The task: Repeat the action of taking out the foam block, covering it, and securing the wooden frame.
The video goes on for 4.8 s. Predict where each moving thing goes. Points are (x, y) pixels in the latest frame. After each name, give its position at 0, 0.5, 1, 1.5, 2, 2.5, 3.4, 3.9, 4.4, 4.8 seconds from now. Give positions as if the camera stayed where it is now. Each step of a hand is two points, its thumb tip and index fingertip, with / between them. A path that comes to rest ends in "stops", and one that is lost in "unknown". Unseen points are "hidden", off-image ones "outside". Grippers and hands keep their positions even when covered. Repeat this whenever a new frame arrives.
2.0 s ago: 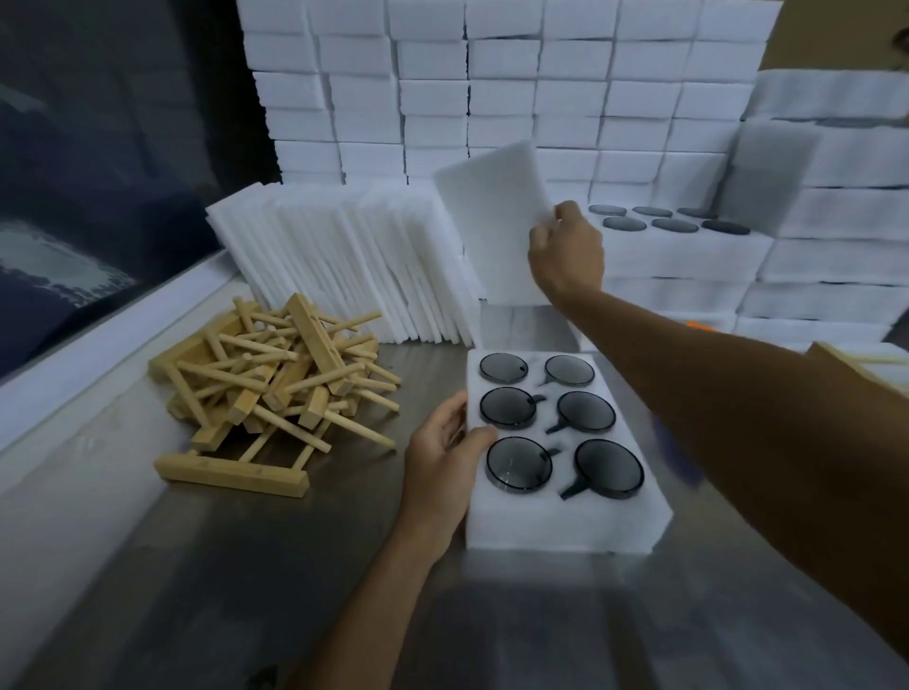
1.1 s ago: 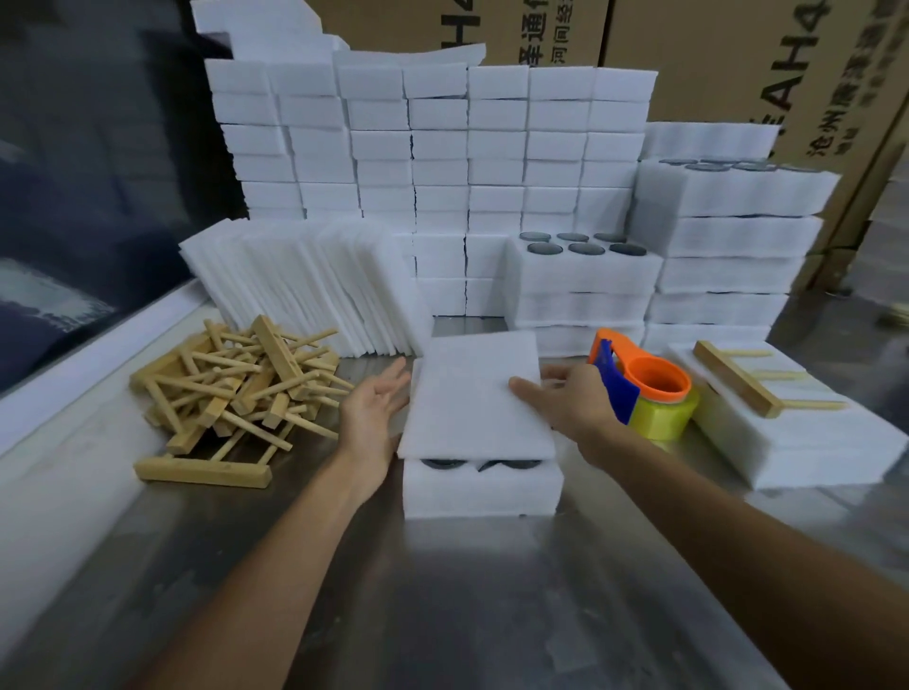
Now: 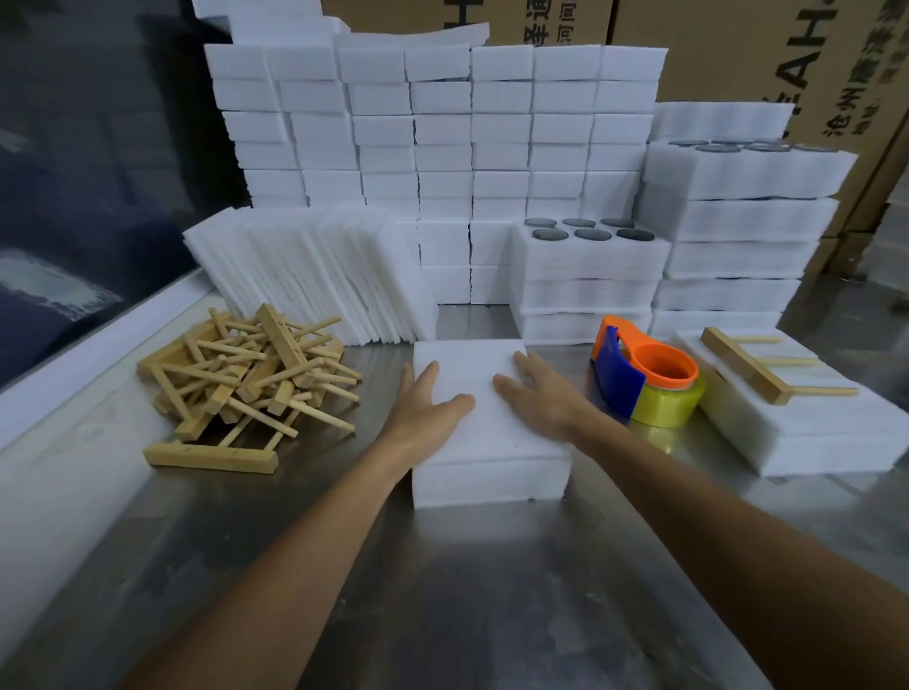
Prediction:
wooden rack with three pegs: (284, 339) (284, 339) (289, 336) (299, 331) (324, 319) (428, 311) (465, 380) stops
left hand: (469, 389)/(435, 356) (408, 350)/(401, 352) (299, 341)/(284, 313) (304, 328)/(292, 339) (330, 339)/(309, 341) (404, 323)/(404, 332) (437, 383)/(416, 379) (448, 386)/(420, 371) (431, 381)/(430, 384) (447, 382)/(441, 356)
right hand: (496, 373)/(510, 357) (476, 382)/(494, 354) (477, 383)/(494, 353) (478, 386)/(495, 355) (478, 383)/(496, 353) (495, 373)/(507, 351) (485, 407)/(493, 410) (497, 406)/(507, 413) (492, 406)/(499, 412) (485, 415)/(493, 412)

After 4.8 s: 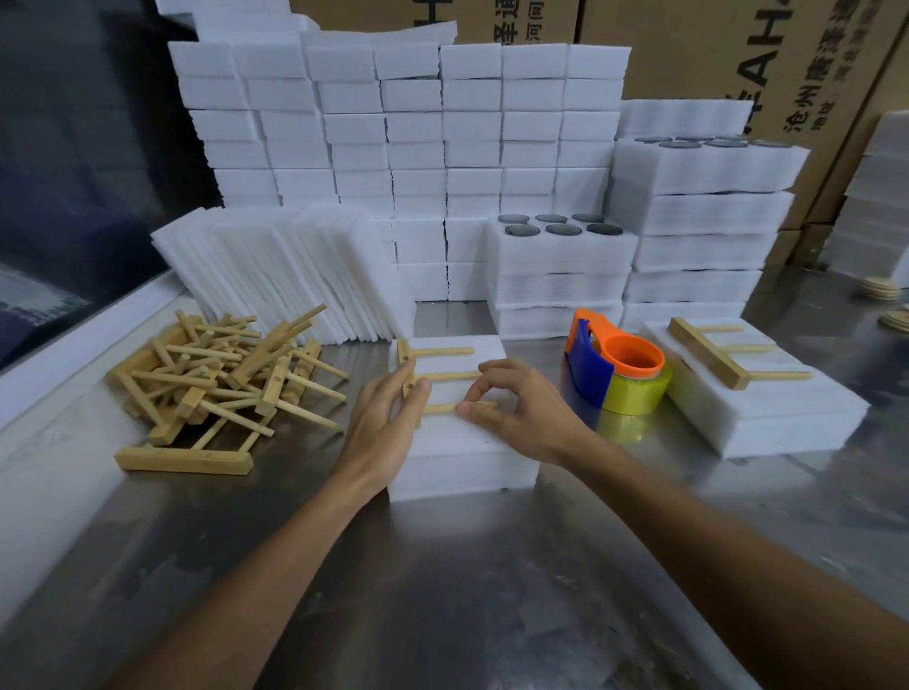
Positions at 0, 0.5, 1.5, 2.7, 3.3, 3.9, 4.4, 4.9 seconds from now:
wooden rack with three pegs: (433, 377) (436, 375) (434, 374) (404, 385) stops
orange and blue tape dispenser: (616, 363) (616, 363) (610, 361) (472, 316) (479, 350) (473, 351) (474, 363) (489, 336)
left hand: (420, 378)/(413, 352) (428, 377)/(413, 348) (467, 459)/(434, 369) (503, 320)/(436, 295) (406, 290)/(427, 313) (396, 354)/(420, 332) (403, 338)/(416, 337) (404, 329)/(423, 324)
right hand: (457, 409)/(465, 406) (460, 408)/(469, 407) (596, 361)/(623, 372) (486, 321)/(487, 334) (476, 330)/(513, 349) (489, 326)/(502, 347) (498, 356)/(501, 359) (494, 314)/(520, 328)

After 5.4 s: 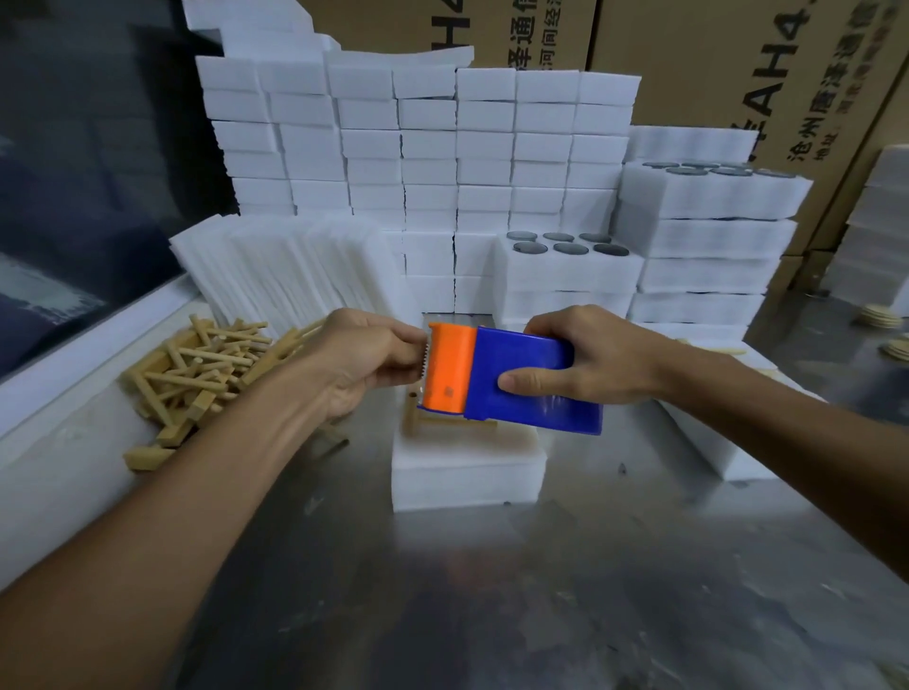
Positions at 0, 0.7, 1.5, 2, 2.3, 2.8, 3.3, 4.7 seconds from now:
wooden rack with three pegs: (428, 415) (428, 415) (428, 415) (428, 415) (428, 415) (428, 415) (428, 415) (446, 383)
orange and blue tape dispenser: (511, 377) (531, 358) (528, 334) (513, 350) (510, 355) (515, 359) (515, 360) (654, 343)
left hand: (413, 365)/(425, 347) (377, 352)/(373, 354) (344, 363)/(348, 363) (334, 393)/(345, 389) (339, 396)/(349, 396) (378, 415)/(384, 422) (383, 423)/(387, 416) (456, 427)/(451, 362)
right hand: (504, 378)/(527, 370) (507, 340)/(535, 352) (507, 288)/(540, 321) (469, 313)/(510, 322) (464, 327)/(506, 331) (468, 333)/(511, 329) (469, 334)/(509, 333) (614, 315)/(648, 327)

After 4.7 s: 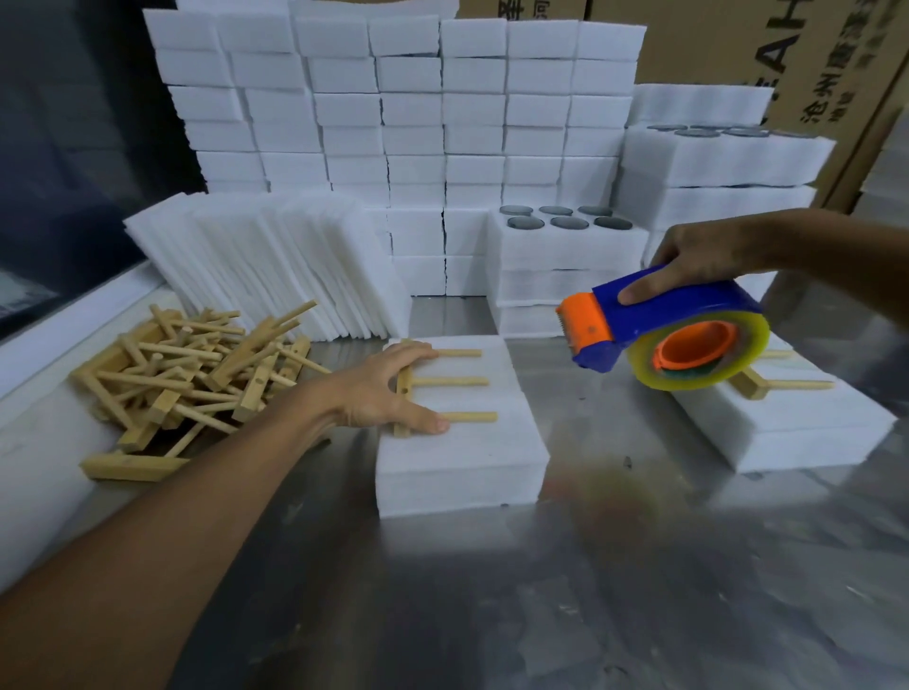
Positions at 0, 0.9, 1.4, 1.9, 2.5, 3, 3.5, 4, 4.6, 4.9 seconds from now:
orange and blue tape dispenser: (668, 327) (597, 381) (582, 375) (568, 369) (614, 389) (636, 379) (605, 377) (624, 395) stops
left hand: (446, 425)/(441, 350) (448, 426)/(443, 351) (451, 426)/(446, 350) (454, 425)/(445, 348) (452, 429)/(443, 350) (449, 427)/(443, 350) (450, 428)/(425, 338) (452, 424)/(386, 349) (418, 390)/(421, 377) (420, 390)/(422, 374)
right hand: (621, 296)/(658, 307) (525, 376)/(571, 350) unknown

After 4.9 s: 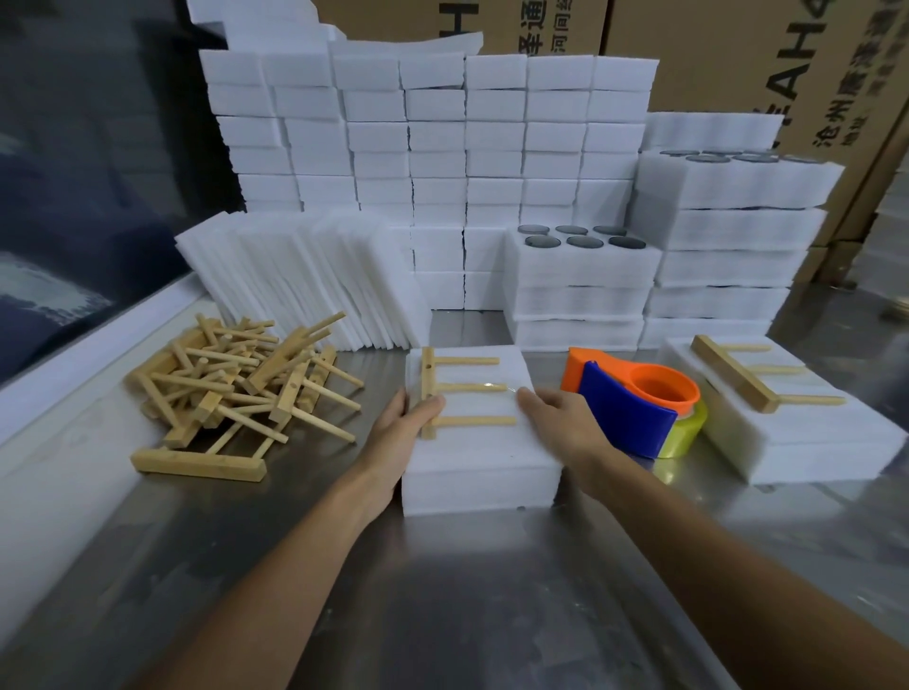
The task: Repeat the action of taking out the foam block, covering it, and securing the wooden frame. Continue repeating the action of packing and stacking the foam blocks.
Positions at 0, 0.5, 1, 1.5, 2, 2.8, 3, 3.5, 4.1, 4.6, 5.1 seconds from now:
white foam block with six glass cups: (479, 481) (478, 482) (481, 482) (489, 483) (580, 410) (820, 382) (825, 381) (825, 389) (804, 376) stops
thin white foam sheet: (476, 405) (475, 405) (477, 404) (483, 403) (566, 329) (789, 319) (794, 320) (798, 336) (794, 329) stops
wooden rack with three pegs: (449, 388) (448, 388) (449, 387) (456, 385) (529, 312) (756, 302) (764, 303) (771, 314) stops
left hand: (442, 397)/(443, 382) (439, 394)/(431, 381) (440, 391)/(425, 381) (448, 394)/(449, 380) (525, 330)/(522, 331) (811, 307)/(754, 309) (827, 301)/(721, 305) (815, 326)/(723, 313) (665, 345)/(657, 330) (550, 291)/(523, 276) (545, 241)/(527, 254)
right hand: (522, 390)/(508, 406) (529, 396)/(514, 415) (525, 395)/(516, 404) (531, 401)/(523, 408) (616, 323)/(600, 331) (848, 309)/(837, 330) (853, 312)/(844, 333) (853, 333)/(847, 341) (824, 286)/(806, 289) (626, 263)/(648, 246) (633, 230)/(647, 253)

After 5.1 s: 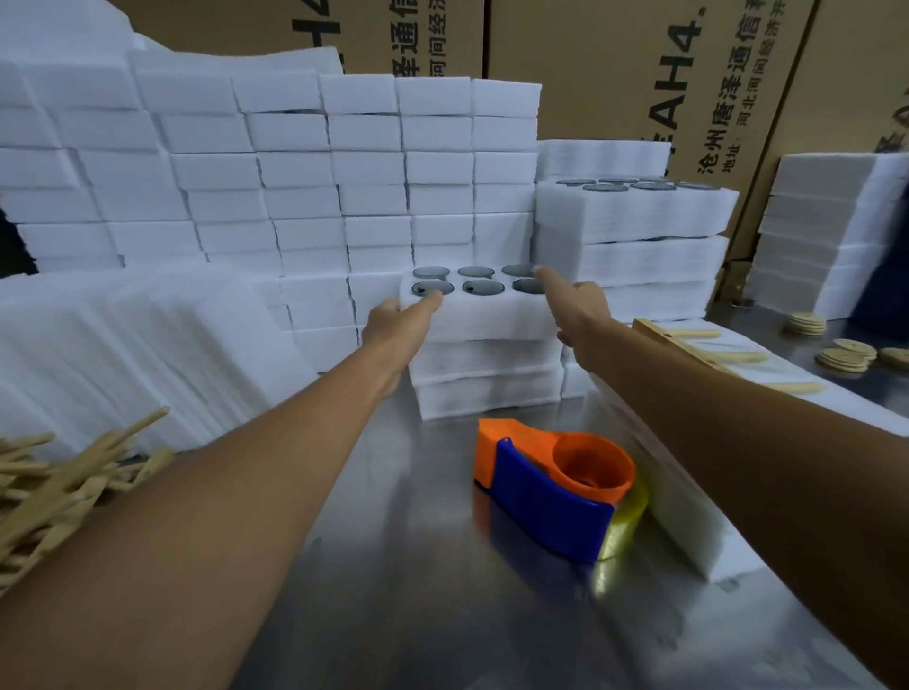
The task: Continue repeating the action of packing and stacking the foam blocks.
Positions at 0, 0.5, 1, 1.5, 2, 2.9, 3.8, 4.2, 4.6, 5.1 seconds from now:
white foam block with six glass cups: (480, 302) (451, 317) (383, 462) (354, 582) (348, 628) (341, 670) stops
thin white foam sheet: hidden hidden hidden hidden hidden (225, 362) (267, 334) (344, 356) (375, 514) (359, 517)
left hand: (436, 290)/(419, 304) (389, 303)/(351, 316) (261, 371)/(244, 375) (311, 549)/(299, 503) (300, 579)/(315, 547) (279, 561)/(279, 501) (288, 562)/(283, 510) (279, 573)/(287, 517) (249, 535)/(280, 517) (281, 538)/(266, 487)
right hand: (537, 270)/(556, 293) (525, 309)/(528, 313) (477, 447)/(476, 475) (431, 601)/(435, 577) (434, 610)/(483, 635) (223, 410)/(263, 359) (316, 349)/(322, 337) (406, 336)/(410, 375) (421, 474)/(431, 504) (425, 439)/(395, 459)

